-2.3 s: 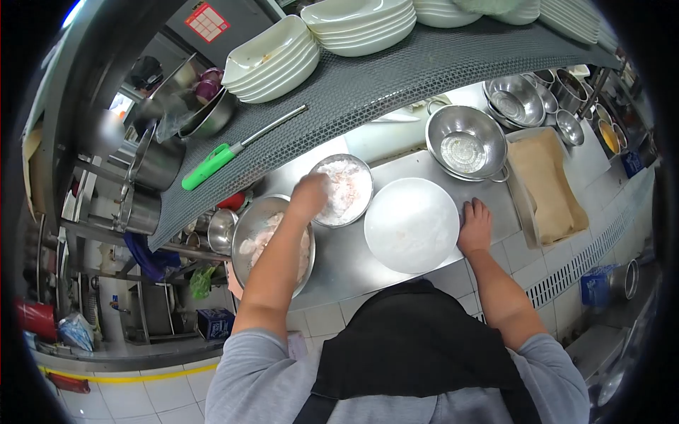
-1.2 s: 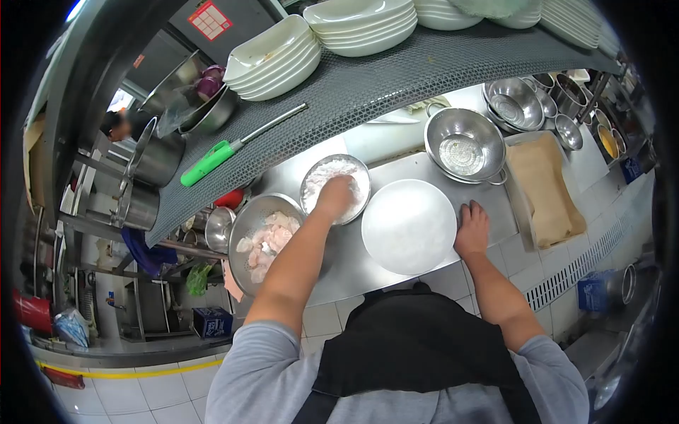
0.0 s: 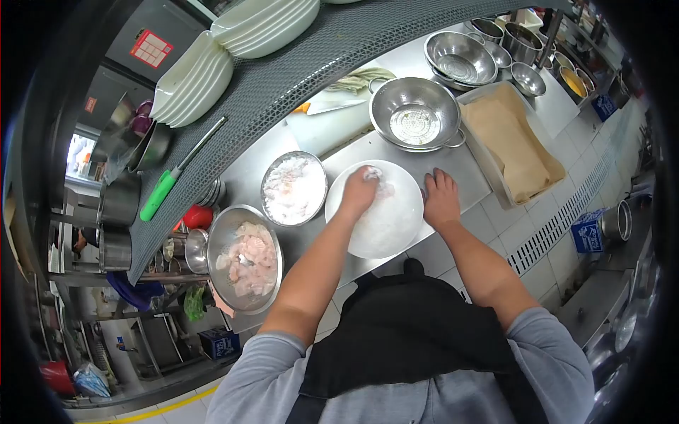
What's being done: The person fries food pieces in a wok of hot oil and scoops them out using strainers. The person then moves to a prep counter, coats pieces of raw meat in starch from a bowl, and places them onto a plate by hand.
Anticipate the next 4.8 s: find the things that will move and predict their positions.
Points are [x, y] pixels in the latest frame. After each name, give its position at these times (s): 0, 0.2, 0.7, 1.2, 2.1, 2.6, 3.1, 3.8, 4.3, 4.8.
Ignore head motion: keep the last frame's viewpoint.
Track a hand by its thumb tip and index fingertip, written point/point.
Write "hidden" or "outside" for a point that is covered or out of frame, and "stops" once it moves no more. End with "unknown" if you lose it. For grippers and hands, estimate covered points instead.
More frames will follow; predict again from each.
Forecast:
starch-coated meat slice: [377, 180] [384, 179] [381, 186] [384, 188] [395, 183] stops
starch-coated meat slice: hidden hidden hidden hidden [301, 169] [343, 177] [372, 174] [374, 181] stops
left hand: [376, 180]/[375, 172] [382, 177]/[380, 170] [373, 180]/[373, 172] [378, 193]/[367, 178] [298, 167]/[292, 162] [337, 177]/[328, 160] [370, 173]/[368, 166] [292, 173]/[284, 169] [295, 181]/[282, 166] [289, 175]/[282, 168]

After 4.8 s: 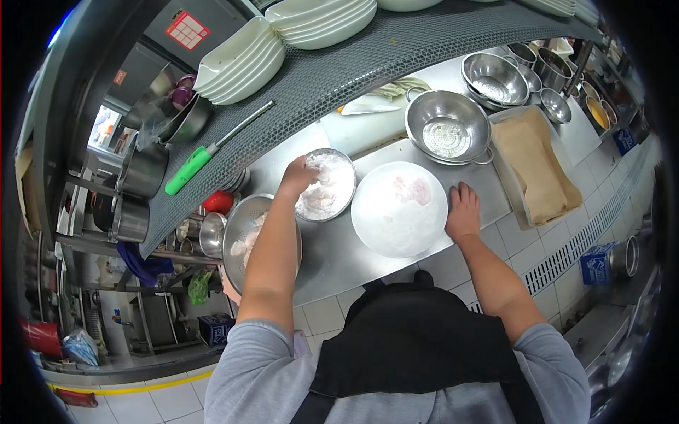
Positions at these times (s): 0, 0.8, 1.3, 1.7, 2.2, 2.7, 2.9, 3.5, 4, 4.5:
starch-coated meat slice: [317, 176] [329, 162] [379, 182] [397, 187] [391, 196] [399, 193] [420, 177] [413, 191] stops
starch-coated meat slice: hidden hidden [322, 201] [322, 201] [322, 201] [322, 201] [322, 201] [327, 192] [326, 192] [361, 184]
left hand: [320, 171]/[313, 163] [330, 167]/[322, 148] [378, 175]/[377, 166] [396, 190]/[396, 183] [383, 206]/[379, 193] [391, 202]/[393, 186] [407, 180]/[416, 163] [326, 201]/[325, 189] [324, 193]/[317, 181] [350, 190]/[351, 177]

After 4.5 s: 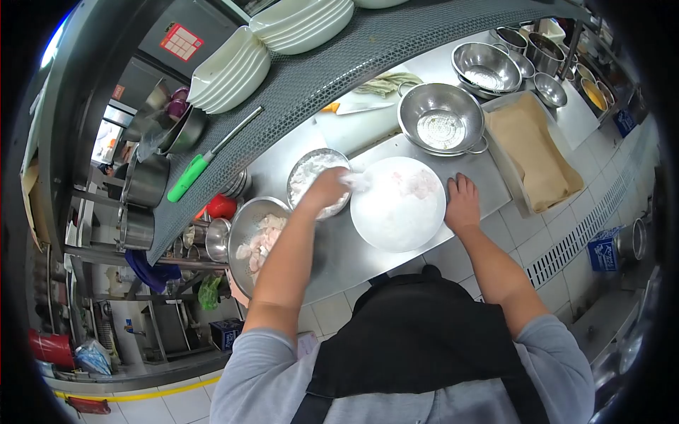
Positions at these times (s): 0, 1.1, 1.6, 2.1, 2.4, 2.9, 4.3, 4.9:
starch-coated meat slice: [358, 181] [380, 182] [391, 187] [398, 185] [398, 185] [398, 185] hidden hidden
starch-coated meat slice: hidden [314, 208] [314, 208] [314, 208] [314, 204] [321, 190] [387, 184] [384, 192]
left hand: [347, 187]/[348, 175] [375, 182]/[376, 173] [383, 195]/[381, 182] [314, 170]/[313, 169] [314, 203]/[306, 197] [317, 188]/[316, 181] [386, 185]/[382, 179] [381, 189]/[374, 179]

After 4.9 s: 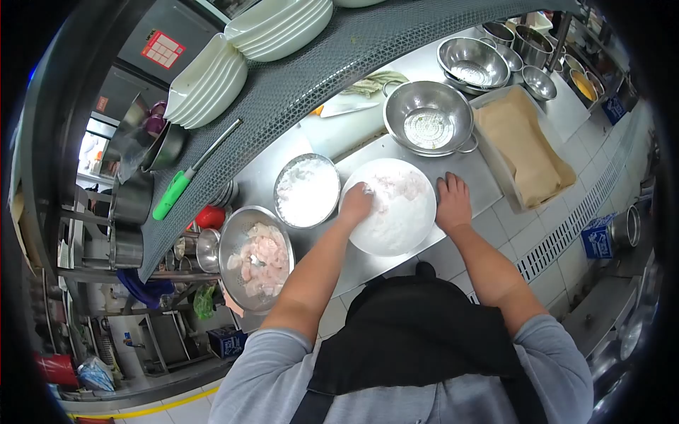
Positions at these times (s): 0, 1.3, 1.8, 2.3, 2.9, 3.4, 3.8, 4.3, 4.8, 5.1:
starch-coated meat slice: [372, 195] [390, 187] [390, 187] [390, 187] hidden hidden hidden hidden hidden hidden
starch-coated meat slice: hidden [302, 205] [305, 201] [353, 186] [378, 192] [390, 204] [381, 209] [389, 167] [418, 199] [418, 199]
left hand: [369, 192]/[362, 182] [304, 207]/[297, 195] [303, 201]/[302, 198] [340, 189]/[341, 180] [374, 188]/[378, 187] [384, 200]/[386, 194] [370, 211]/[369, 199] [385, 171]/[385, 151] [291, 174]/[288, 167] [286, 181]/[283, 176]

